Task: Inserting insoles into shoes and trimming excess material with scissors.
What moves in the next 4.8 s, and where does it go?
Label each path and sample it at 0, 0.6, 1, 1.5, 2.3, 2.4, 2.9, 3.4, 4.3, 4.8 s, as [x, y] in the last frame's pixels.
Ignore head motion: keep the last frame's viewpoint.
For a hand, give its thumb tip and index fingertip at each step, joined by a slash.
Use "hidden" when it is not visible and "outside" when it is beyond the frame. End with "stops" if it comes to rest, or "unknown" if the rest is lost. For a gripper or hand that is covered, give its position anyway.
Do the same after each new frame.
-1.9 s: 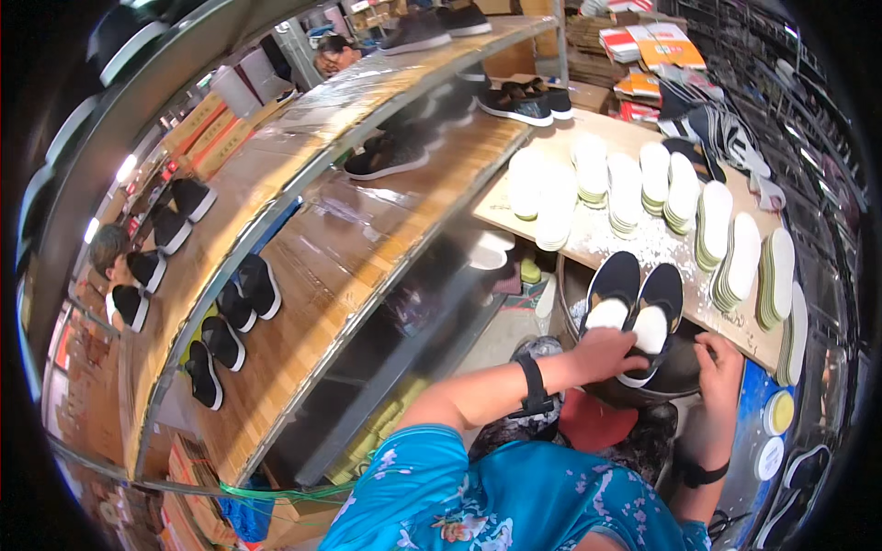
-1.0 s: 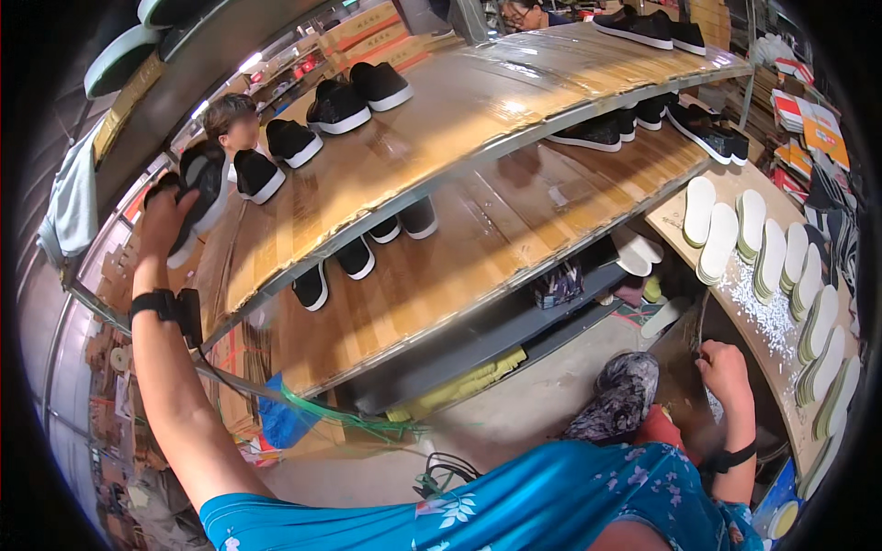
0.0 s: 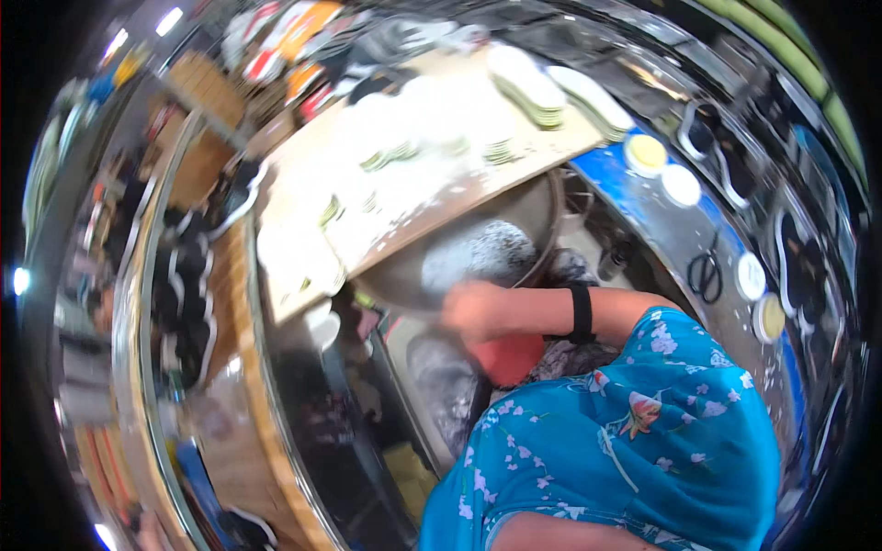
pair of black slip-on shoes: [717, 152] [711, 130] [709, 131] [525, 180] [451, 282] [445, 282] [388, 346] [391, 376] [429, 359] [411, 343]
black scissors: [706, 271] [706, 271] [706, 271] [706, 271] [708, 275] [707, 277] [599, 268] [431, 291] [459, 298] [511, 265]
left hand: [150, 526]/[137, 510] [458, 316]/[455, 311] [451, 314]/[449, 311] [422, 256]/[404, 246] [452, 283]/[427, 286] [446, 287]/[427, 294] [376, 367]/[385, 358] [384, 400]/[393, 391] [417, 337]/[428, 325] [408, 354]/[418, 341]
right hand: [464, 329]/[458, 319] [729, 165]/[731, 151] [708, 133]/[713, 134] [527, 270]/[541, 267] [705, 287]/[720, 282] [705, 285]/[720, 278] [588, 261]/[569, 262] [441, 314]/[435, 279] [470, 323]/[460, 275] [501, 285]/[503, 254]

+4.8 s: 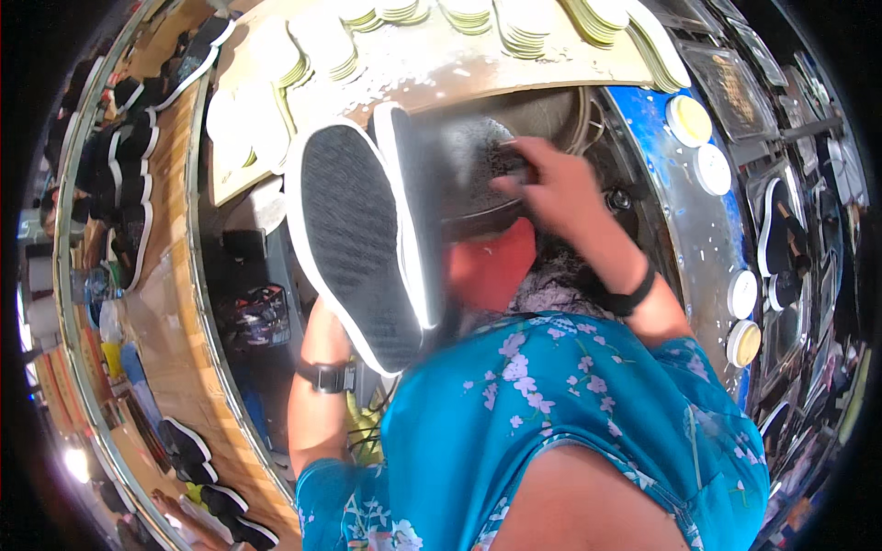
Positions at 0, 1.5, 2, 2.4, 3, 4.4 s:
pair of black slip-on shoes: [372, 234] [432, 163] stops
white and green insole: hidden outside outside [273, 51] [204, 93] [398, 170]
white and green insole: hidden hidden hidden [316, 35] outside [481, 202]
left hand: [367, 247]/[382, 233] [378, 22]/[359, 7] [327, 20]/[312, 2] [302, 77]/[286, 65] [161, 162]/[176, 151] [413, 223]/[420, 196]
right hand: [502, 186]/[512, 151] [401, 14]/outside [385, 30]/[389, 21] [351, 75]/[345, 64] outside [520, 256]/[487, 248]

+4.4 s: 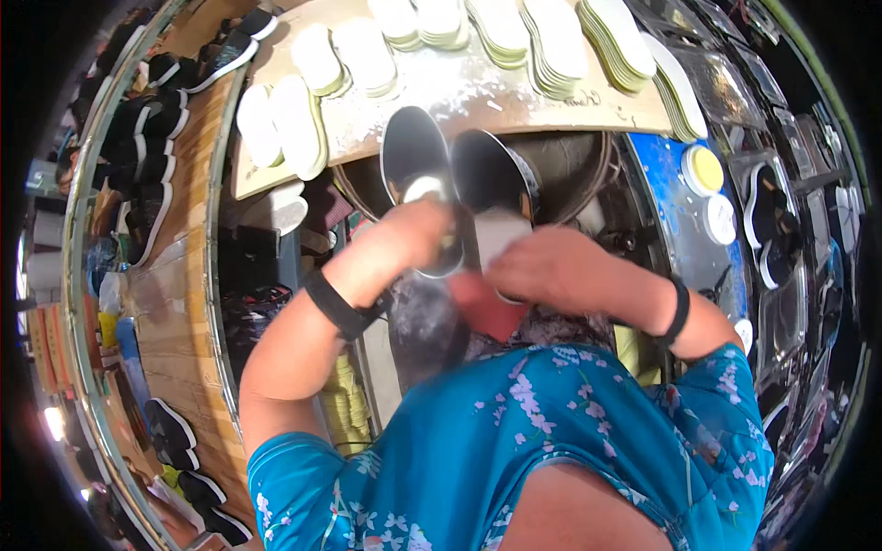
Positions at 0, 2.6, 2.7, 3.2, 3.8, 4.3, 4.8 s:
pair of black slip-on shoes: [458, 193] [436, 171] [435, 171] [434, 177] [435, 177] [437, 181] [429, 179]
white and green insole: [425, 193] [390, 174] [388, 173] [388, 179] [390, 178] [400, 172] [397, 171]
white and green insole: [502, 234] [487, 238] [483, 237] [479, 235] [482, 227] [468, 210] hidden
left hand: [432, 246]/[441, 221] [458, 196]/[442, 157] [449, 196]/[423, 161] [459, 204]/[412, 146] [464, 200]/[422, 145] [428, 192]/[408, 192] [385, 224]/[402, 178]
right hand: [532, 289]/[502, 279] [507, 260]/[489, 251] [503, 245]/[486, 242] [504, 253]/[485, 252] [503, 252]/[495, 244] [502, 255]/[499, 246] [496, 265]/[474, 230]

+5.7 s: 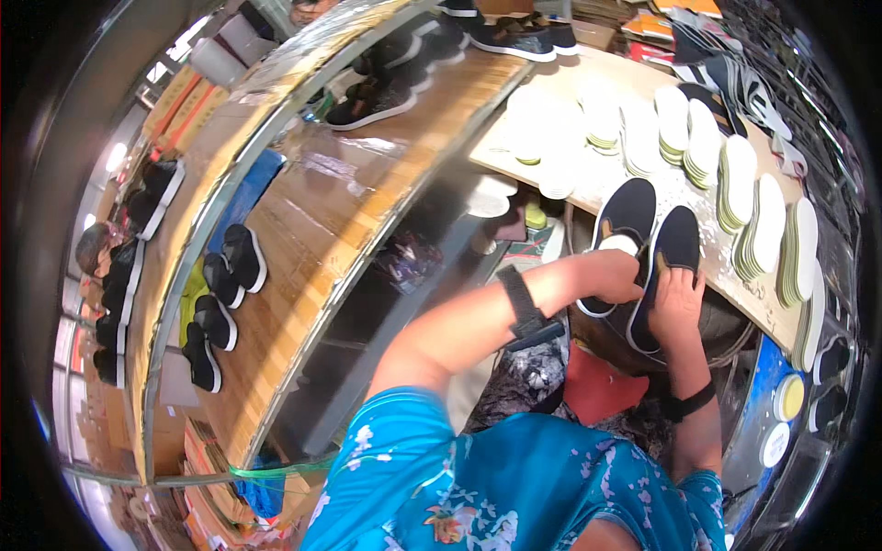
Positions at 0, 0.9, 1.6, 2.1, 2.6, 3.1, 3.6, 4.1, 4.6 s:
pair of black slip-on shoes: [645, 259] [647, 246] [511, 185] [509, 223] [504, 70] [487, 59] [486, 63] stops
pair of black slip-on shoes: [828, 386] [828, 386] [828, 386] [828, 386] [828, 386] [828, 386] [840, 324] [846, 296] [669, 275]
left hand: [638, 298]/[621, 286] [612, 335]/[633, 304] [446, 375]/[359, 313] [459, 267]/[427, 264] [518, 53]/[497, 58] [501, 57]/[481, 40] [622, 305]/[626, 300] [675, 303]/[679, 288] [590, 253]/[600, 255]
right hand: [656, 301]/[665, 259] [646, 280]/[642, 277] [662, 334]/[663, 317] [616, 365]/[628, 349] [618, 384]/[624, 371] [659, 349]/[670, 327] [830, 347]/[834, 348] [828, 366]/[835, 368] [629, 337]/[669, 295]

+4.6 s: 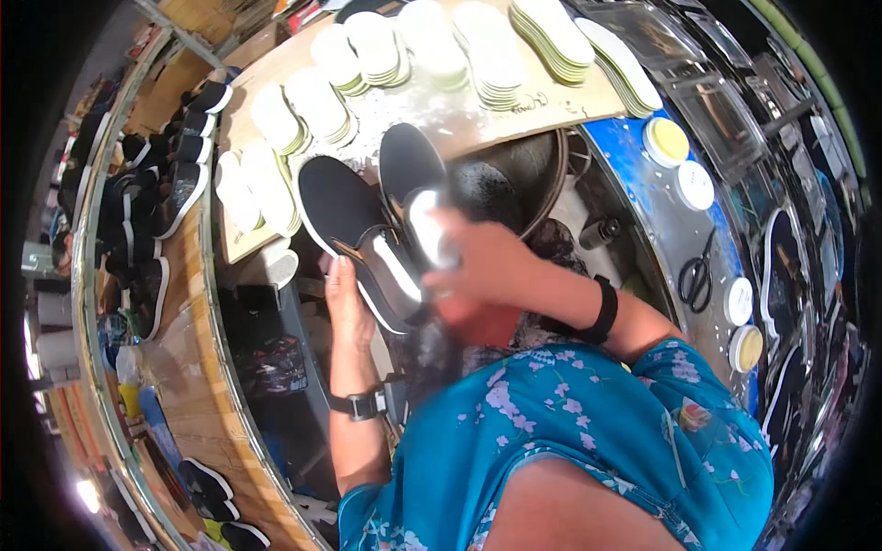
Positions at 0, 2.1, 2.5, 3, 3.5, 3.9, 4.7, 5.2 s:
pair of black slip-on shoes: [386, 223] hidden hidden hidden [360, 254] [416, 214] [416, 222] [416, 222]
black scissors: [696, 277] [411, 246] [444, 247] [681, 242] [672, 242] [711, 293] stops
white and green insole: hidden hidden hidden hidden hidden [449, 27] [430, 28] [400, 2]
white and green insole: hidden hidden hidden hidden hidden [497, 38] [490, 31] [496, 20]
right hand: [432, 285]/[435, 210] [411, 278]/[414, 229] [443, 291]/[448, 244] [677, 251]/[694, 236] [669, 244]/[679, 223] [482, 254]/[471, 220] [497, 94]/[496, 79] [512, 40]/[506, 38]

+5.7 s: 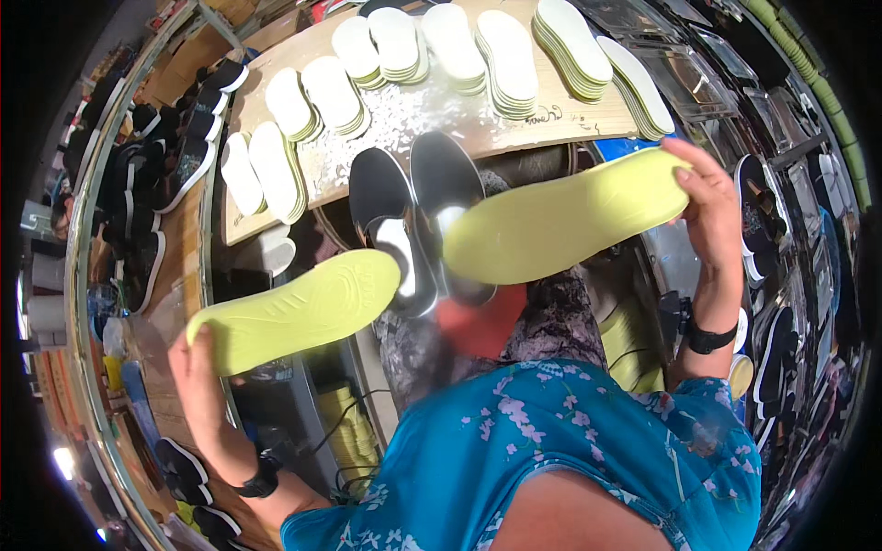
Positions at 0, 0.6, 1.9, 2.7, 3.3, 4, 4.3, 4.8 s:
pair of black slip-on shoes: [420, 220] [418, 226] [419, 210] [433, 207] [177, 348] [136, 310] hidden hidden
pair of black slip-on shoes: [759, 215] [759, 215] [759, 215] [759, 215] [759, 215] [759, 215] [759, 215] [714, 135]
white and green insole: [296, 311] [399, 291] [390, 218] [388, 224] hidden hidden hidden hidden
white and green insole: [568, 216] [462, 282] [450, 227] [464, 246] hidden hidden hidden hidden
left hand: [198, 315]/[219, 316] [412, 370]/[427, 342] [409, 266]/[401, 262] [431, 219]/[427, 213] [160, 342]/[165, 347] [129, 296]/[120, 297] [373, 236]/[376, 213] [446, 276]/[439, 258]
right hand: [673, 163]/[658, 139] [489, 348]/[479, 330] [470, 287]/[468, 278] [507, 225]/[505, 217] [501, 260]/[494, 255] [488, 277]/[490, 273] [531, 221]/[524, 210] [711, 146]/[718, 146]

